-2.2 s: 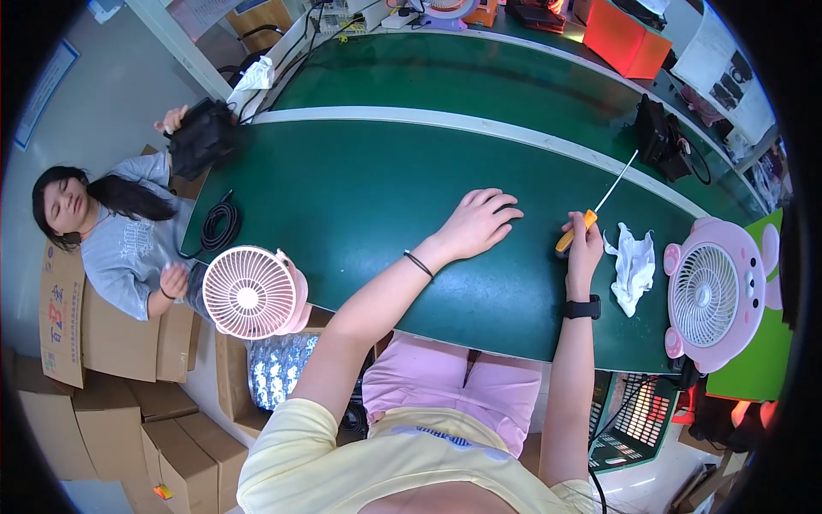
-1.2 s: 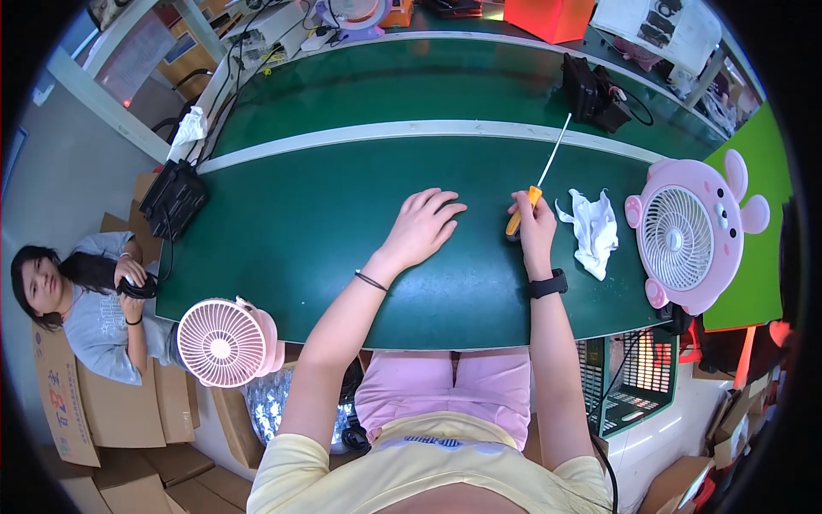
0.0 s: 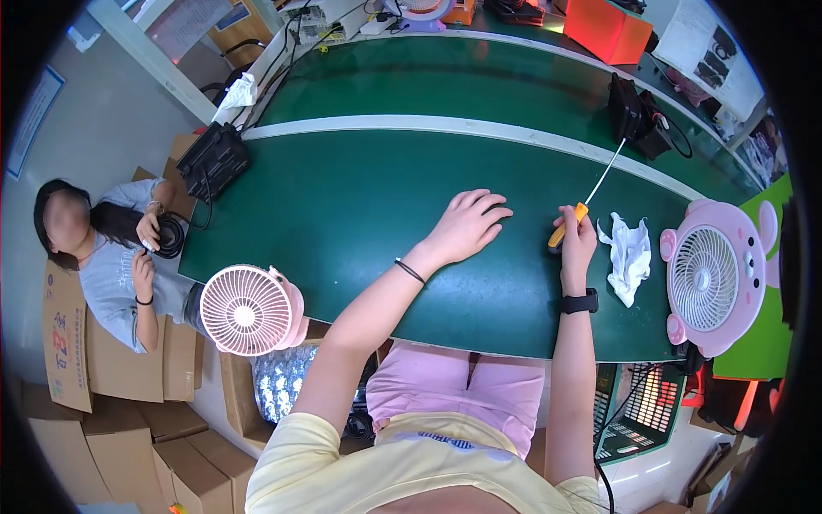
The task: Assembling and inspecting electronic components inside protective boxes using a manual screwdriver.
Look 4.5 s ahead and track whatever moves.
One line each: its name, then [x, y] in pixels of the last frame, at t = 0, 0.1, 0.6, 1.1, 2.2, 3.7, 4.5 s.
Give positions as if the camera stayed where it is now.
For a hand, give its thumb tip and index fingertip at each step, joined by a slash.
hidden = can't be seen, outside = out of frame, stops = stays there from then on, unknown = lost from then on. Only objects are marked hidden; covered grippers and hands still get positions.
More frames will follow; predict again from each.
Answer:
black hinged box with solar panel lid: hidden hidden hidden hidden [532, 68] [532, 68] [491, 127]

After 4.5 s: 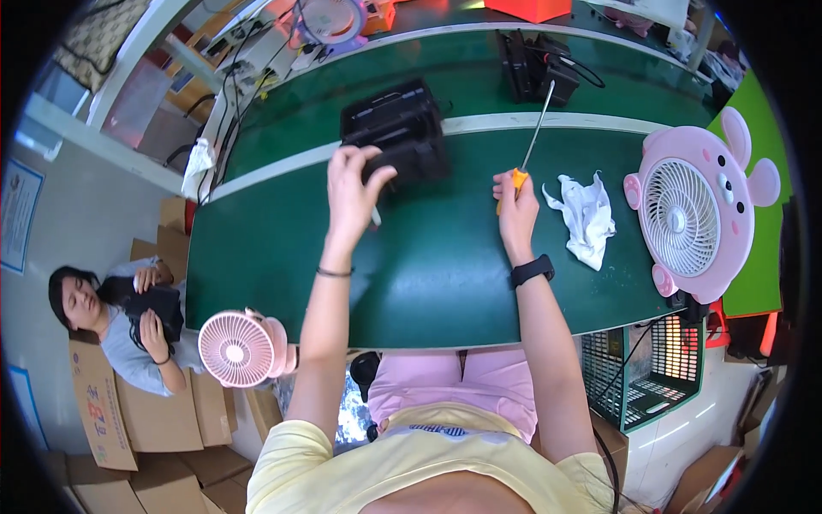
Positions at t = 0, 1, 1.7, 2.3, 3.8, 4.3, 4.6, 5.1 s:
orange-handled screwdriver: [521, 172] [520, 198] [512, 198] [514, 198] [530, 202] stops
black hinged box with solar panel lid: [396, 135] [429, 259] [430, 254] [430, 255] [425, 267] [431, 261] stops
left hand: [389, 172]/[374, 154] [358, 327]/[365, 313] [453, 290]/[457, 274] [414, 325]/[407, 300] [449, 335]/[438, 297] [439, 338]/[400, 296] [447, 347]/[437, 312] [473, 332]/[491, 310]
right hand: [508, 173]/[503, 175] [485, 215]/[505, 207] [484, 206]/[496, 203] [482, 212]/[498, 209] [489, 227]/[512, 204] stops

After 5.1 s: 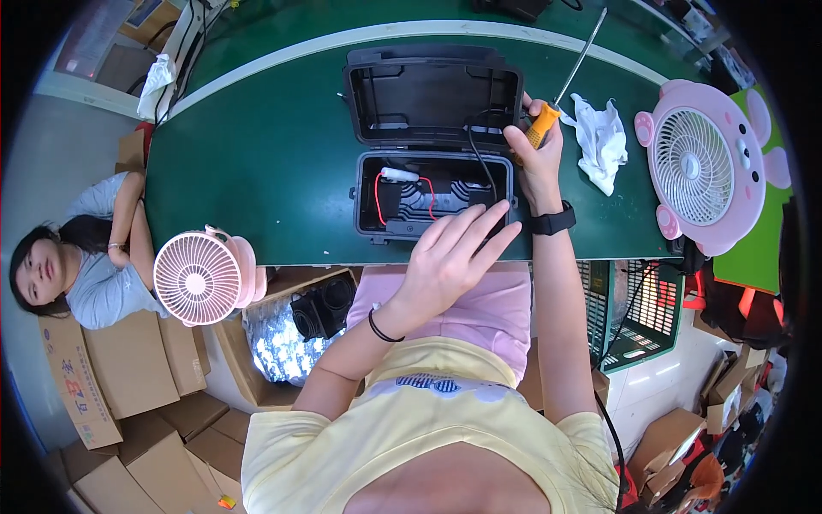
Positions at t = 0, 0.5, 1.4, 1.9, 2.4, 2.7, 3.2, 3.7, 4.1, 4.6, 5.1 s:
orange-handled screwdriver: [551, 109] [549, 108] [551, 106] [533, 149] [531, 132] [530, 125] [526, 114] [564, 152] [520, 140] [524, 111] [512, 111]
black hinged box with solar panel lid: [434, 154] [432, 151] [406, 173] [405, 169] [415, 161] [417, 158] [418, 153] [417, 136] [411, 138] [414, 134] [416, 123]
left hand: [483, 246]/[507, 221] [484, 239]/[479, 225] [399, 234]/[327, 207] [384, 216]/[359, 216] [383, 214]/[353, 196] [379, 213]/[366, 192] [364, 178]/[351, 162] [368, 139]/[334, 112] [376, 142]/[330, 117] [375, 137]/[336, 112] [372, 126]/[343, 107]
right hand: [501, 128]/[528, 110] [501, 126]/[526, 109] [489, 136]/[521, 119] [479, 206]/[508, 143] [489, 164]/[511, 119] [489, 156]/[510, 114] [489, 140]/[507, 100] [520, 146]/[552, 133] [479, 152]/[500, 123] [477, 121]/[509, 97] [473, 119]/[505, 102]

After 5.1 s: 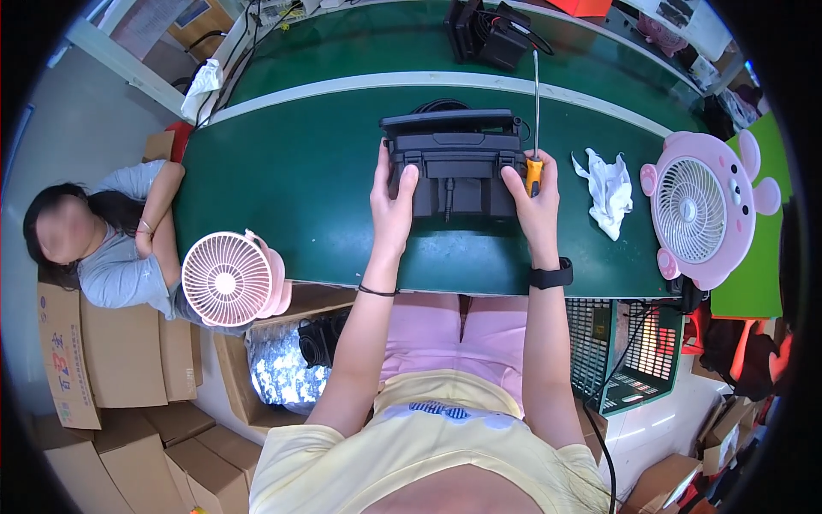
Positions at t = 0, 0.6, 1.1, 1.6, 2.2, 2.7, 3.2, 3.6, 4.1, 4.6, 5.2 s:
orange-handled screwdriver: [534, 161] [536, 245] [506, 262] [475, 259] [462, 281] [460, 272] [449, 281] [446, 285] [451, 286] [548, 192] [551, 180]
black hinged box with solar panel lid: [453, 164] [424, 182] [402, 158] [400, 157] [399, 161] [396, 162] [397, 161] [396, 163] [398, 167] [422, 187] [443, 211]
left hand: [414, 163]/[386, 142] [410, 202]/[358, 160] [414, 165]/[398, 118] [377, 153]/[378, 128] [373, 159]/[371, 133] [368, 160]/[367, 134] [366, 163]/[365, 135] [364, 165]/[361, 138] [372, 171]/[358, 143] [410, 227]/[371, 181] [466, 250]/[478, 221]
right hand: [501, 166]/[528, 153] [526, 260]/[534, 236] [508, 277]/[515, 256] [482, 277]/[476, 260] [470, 294]/[467, 268] [467, 292]/[454, 272] [451, 306]/[440, 294] [452, 309]/[440, 299] [457, 308]/[448, 303] [527, 204]/[538, 173] [517, 187]/[537, 168]

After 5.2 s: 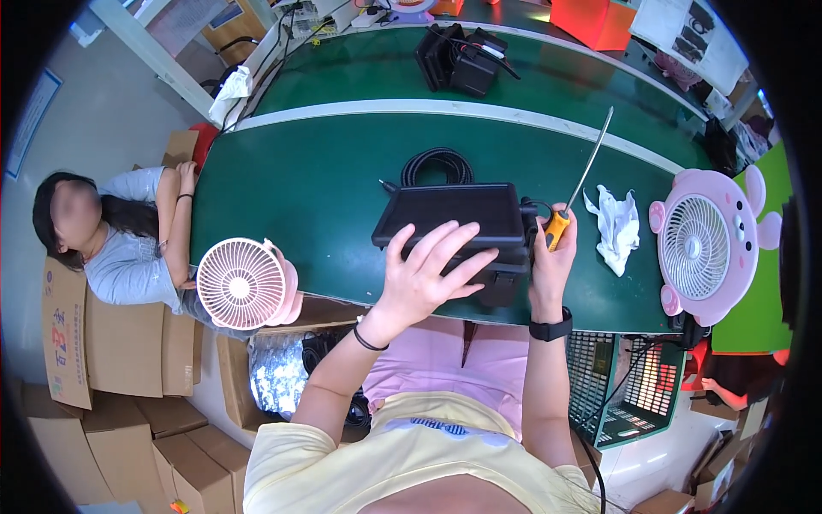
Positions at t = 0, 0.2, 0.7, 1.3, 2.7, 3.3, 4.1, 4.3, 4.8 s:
orange-handled screwdriver: [563, 215] [556, 194] [568, 178] [557, 176] [564, 176] [556, 240] [569, 251] stops
black hinged box with solar panel lid: [459, 239] [465, 226] [428, 146] [307, 113] [293, 127] stops
black hinged box with solar panel lid: [460, 60] [460, 60] [460, 60] [460, 60] [474, 180] [492, 188] [493, 201] stops
coiled black cable: hidden hidden hidden hidden [482, 197] [485, 214] [479, 224] [381, 196] [381, 207]
left hand: [477, 278]/[490, 250] [490, 274]/[514, 258] [469, 200]/[485, 181] [361, 143]/[362, 124] [430, 228]/[426, 199] [445, 167]/[447, 158] [478, 231]/[500, 208] [340, 190]/[341, 168] [441, 289]/[466, 282]
right hand: [530, 220]/[550, 202] [529, 198]/[543, 184] [558, 176]/[562, 170] [548, 174]/[551, 168] [559, 176]/[556, 168] [534, 244]/[548, 230] [546, 251]/[560, 238] stops

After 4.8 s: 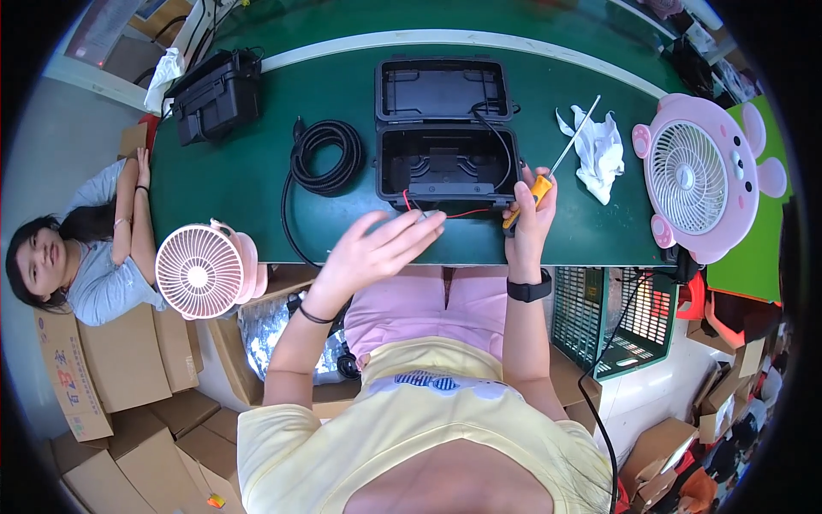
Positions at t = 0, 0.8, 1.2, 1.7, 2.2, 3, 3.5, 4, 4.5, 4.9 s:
orange-handled screwdriver: [546, 179] [543, 175] [544, 184] [528, 78] [568, 105] [566, 117] [549, 151] [549, 152] [545, 144] [532, 165]
left hand: [405, 235]/[431, 225] [387, 186]/[394, 167] [495, 232]/[507, 171] [478, 216]/[515, 185] [479, 212]/[488, 174] [417, 202]/[404, 179] [422, 172]/[370, 148] [413, 180]/[403, 159] [406, 144]/[380, 121] [404, 123]/[368, 90]
right hand: [520, 180]/[536, 166] [513, 184]/[529, 165] [515, 198]/[532, 174] [502, 89]/[519, 75] [523, 118]/[549, 94] [528, 121]/[551, 105] [521, 154]/[530, 142] [518, 150]/[526, 139] [516, 142]/[525, 132] [509, 161]/[520, 154]

